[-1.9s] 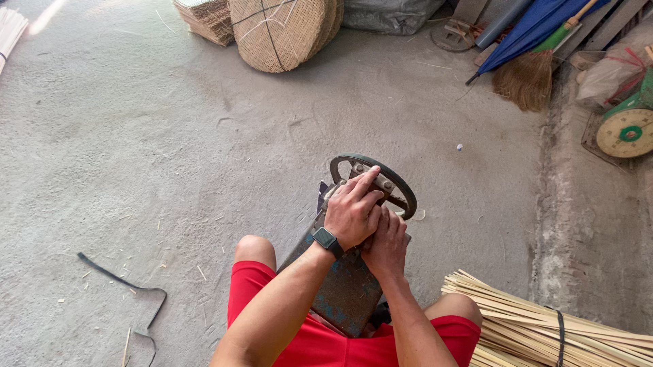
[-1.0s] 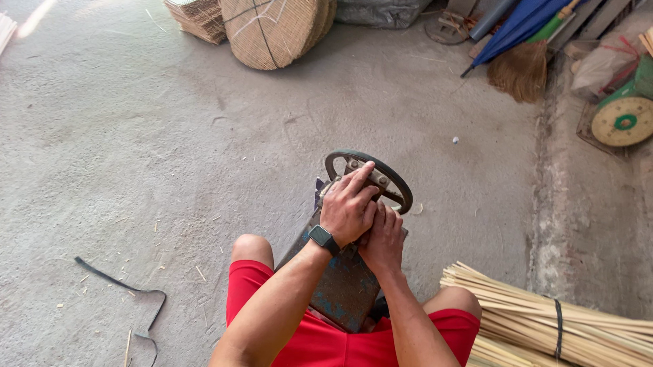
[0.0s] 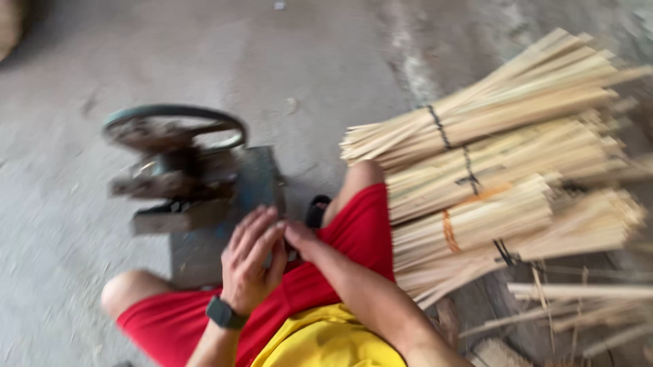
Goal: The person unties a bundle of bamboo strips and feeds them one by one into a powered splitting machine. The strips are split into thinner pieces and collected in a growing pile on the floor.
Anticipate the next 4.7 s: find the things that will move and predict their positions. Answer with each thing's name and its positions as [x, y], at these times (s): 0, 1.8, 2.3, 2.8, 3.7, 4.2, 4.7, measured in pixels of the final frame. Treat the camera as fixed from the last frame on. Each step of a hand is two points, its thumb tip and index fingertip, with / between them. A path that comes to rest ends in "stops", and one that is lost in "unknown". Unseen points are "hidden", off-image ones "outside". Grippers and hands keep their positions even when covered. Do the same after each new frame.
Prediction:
bundle of bamboo strips: [474, 221] [474, 231] [515, 193] [256, 303] [258, 254] [235, 260] [233, 253]
orange plastic tie: [450, 230] [448, 236] [448, 257] [334, 284] [257, 250] [279, 243] [283, 236]
left hand: [277, 242]/[279, 226] [266, 261]/[268, 250] [349, 276]/[335, 229] [282, 319]/[288, 288] [253, 304]/[249, 291] [293, 277]/[261, 242] [293, 253]/[276, 229]
right hand: [272, 210]/[261, 216] [462, 230]/[470, 240] [503, 262]/[509, 244] [291, 289]/[265, 263] [263, 253]/[262, 242] [316, 226]/[317, 226] [330, 237]/[330, 234]

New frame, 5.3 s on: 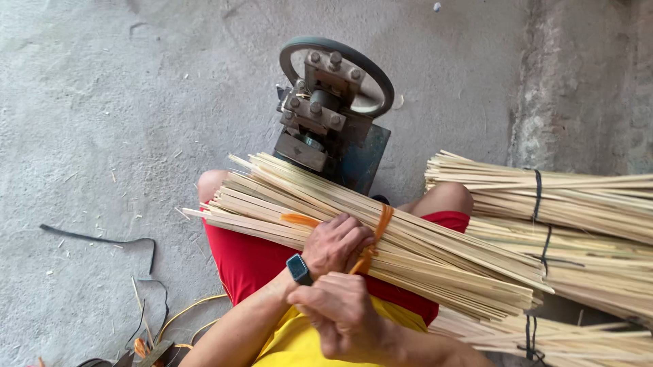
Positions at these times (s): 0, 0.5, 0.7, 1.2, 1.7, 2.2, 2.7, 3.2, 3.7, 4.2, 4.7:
bundle of bamboo strips: [362, 234] [360, 231] [352, 235] [358, 231] [361, 233] [358, 225] [352, 237] [352, 237] [357, 239] [362, 245] [382, 247]
orange plastic tie: [371, 247] [370, 236] [370, 247] [365, 236] [383, 261] [438, 311] hidden hidden hidden hidden hidden
bamboo strip: hidden hidden hidden hidden hidden hidden hidden hidden hidden [474, 255] [463, 189]
left hand: [371, 240]/[369, 232] [361, 235]/[357, 231] [355, 255]/[342, 255] [342, 261]/[349, 244] [355, 227]/[365, 205] [362, 219]/[368, 202] [355, 222]/[364, 203] [345, 244]/[350, 211] [182, 218]/[179, 200] [212, 180]/[202, 158] [248, 197]/[251, 182]
right hand: [304, 301]/[299, 299] [350, 313]/[345, 307] [426, 237]/[418, 238] [400, 290]/[390, 289] [356, 343]/[352, 340] outside unknown

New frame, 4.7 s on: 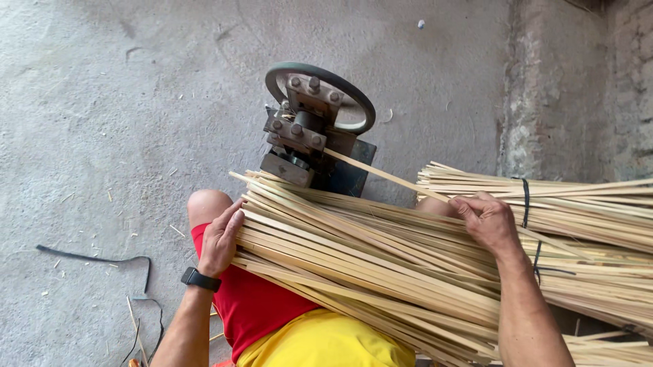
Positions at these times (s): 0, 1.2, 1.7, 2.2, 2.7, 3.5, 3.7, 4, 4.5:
bunch of thin split bamboo strips: hidden hidden hidden hidden [157, 82] [201, 87] [207, 76] [202, 77] [155, 91]
bamboo strip: [449, 201] [133, 83] [188, 85] [205, 75] hidden hidden hidden hidden hidden
bamboo strip: hidden hidden [437, 198] [240, 111] [102, 74] hidden hidden hidden hidden
bamboo strip: hidden hidden hidden hidden hidden [423, 192] [339, 157] [158, 70] hidden
left hand: [238, 214]/[241, 200] [199, 102]/[199, 91] [219, 116]/[227, 117] [236, 107]/[244, 107] [199, 105]/[209, 101] [239, 116]/[241, 121] [242, 110]/[247, 116] [232, 103]/[241, 109] [191, 111]/[203, 110]
right hand: [454, 203]/[454, 199] [427, 216]/[428, 211] [448, 205]/[449, 201] [402, 201]/[404, 194] [424, 220]/[423, 214] [435, 200]/[435, 193] [416, 194]/[417, 186] [394, 213]/[394, 207] [465, 215]/[461, 214]

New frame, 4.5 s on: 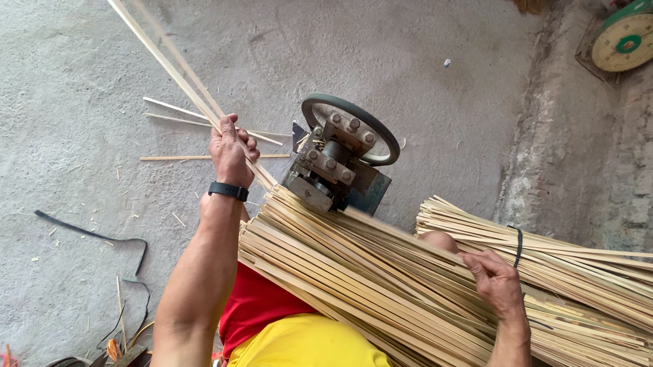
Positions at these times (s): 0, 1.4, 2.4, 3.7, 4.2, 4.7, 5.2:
bunch of thin split bamboo strips: [196, 94] [251, 90] [225, 88] [262, 111] [208, 94] [192, 84] [240, 90]
bamboo strip: [449, 255] [218, 74] hidden hidden hidden hidden hidden
bamboo strip: hidden [407, 239] [408, 238] [420, 226] [418, 228] [412, 222] [349, 183]
left hand: [226, 118]/[236, 118] [271, 113]/[276, 119] [250, 93]/[255, 100] [293, 130]/[294, 136] [250, 115]/[246, 122] [226, 121]/[226, 123] [267, 121]/[269, 129]
right hand: [463, 259]/[459, 258] [418, 251]/[419, 247] [423, 252]/[422, 249] [436, 247]/[437, 244] [434, 244]/[437, 240] [422, 232]/[423, 228] [416, 240]/[422, 229]

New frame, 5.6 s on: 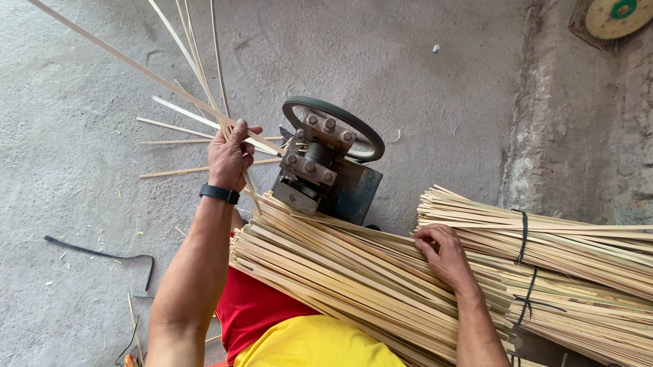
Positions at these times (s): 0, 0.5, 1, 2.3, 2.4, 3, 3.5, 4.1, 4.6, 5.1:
bunch of thin split bamboo strips: [211, 97] [193, 86] [154, 107] [166, 85] [164, 85] [218, 99] [228, 94] [94, 73] [193, 104] [218, 95]
bamboo strip: hidden [400, 239] [442, 230] hidden hidden hidden hidden hidden hidden hidden
bamboo strip: hidden hidden hidden [442, 221] [428, 219] [205, 103] [199, 64] hidden hidden hidden
bamboo strip: hidden hidden hidden hidden hidden hidden hidden [456, 249] [439, 228] [171, 81]
left hand: [240, 122]/[244, 128] [214, 83]/[221, 93] [191, 143]/[197, 150] [191, 90]/[196, 96] [189, 98]/[193, 105] [244, 120]/[247, 127] [252, 102]/[252, 105] [119, 73]/[128, 82] [230, 131]/[229, 133] [243, 113]/[249, 121]
right hand: [415, 244]/[415, 240] [418, 246]/[418, 243] [459, 243]/[459, 235] [433, 225]/[431, 216] [422, 222]/[421, 213] [407, 239]/[409, 234] [409, 245]/[409, 240] [473, 260]/[475, 254] [445, 235]/[447, 227] [409, 244]/[411, 240]

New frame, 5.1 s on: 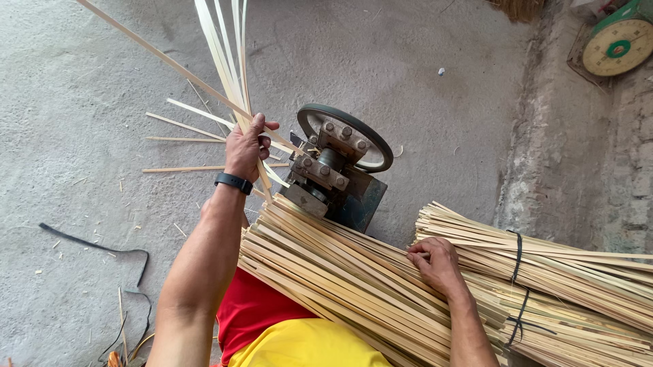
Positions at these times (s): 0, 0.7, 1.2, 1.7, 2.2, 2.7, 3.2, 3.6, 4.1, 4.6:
bunch of thin split bamboo strips: [237, 97] [209, 96] [205, 106] [225, 102] [238, 102] [235, 97] [144, 82] [224, 104] [247, 103] [208, 98]
bamboo strip: hidden hidden hidden [461, 253] [274, 143] [201, 76] hidden hidden hidden hidden
bamboo strip: hidden hidden hidden hidden hidden [445, 264] [455, 251] [450, 248] [238, 118] [171, 70]
left hand: [259, 115]/[264, 123] [230, 111]/[236, 115] [225, 118]/[231, 127] [253, 128]/[252, 129] [261, 125]/[268, 134] [258, 114]/[260, 119] [187, 102]/[188, 107] [249, 130]/[248, 132] [267, 126]/[267, 124] [232, 115]/[236, 120]
right hand: [408, 255]/[410, 252] [420, 257]/[416, 253] [437, 262]/[438, 266] [484, 268]/[487, 267] [412, 255]/[414, 247] [461, 276]/[462, 269] [463, 264]/[469, 255] [449, 255]/[452, 245] [407, 253]/[410, 247] [410, 262]/[411, 258]

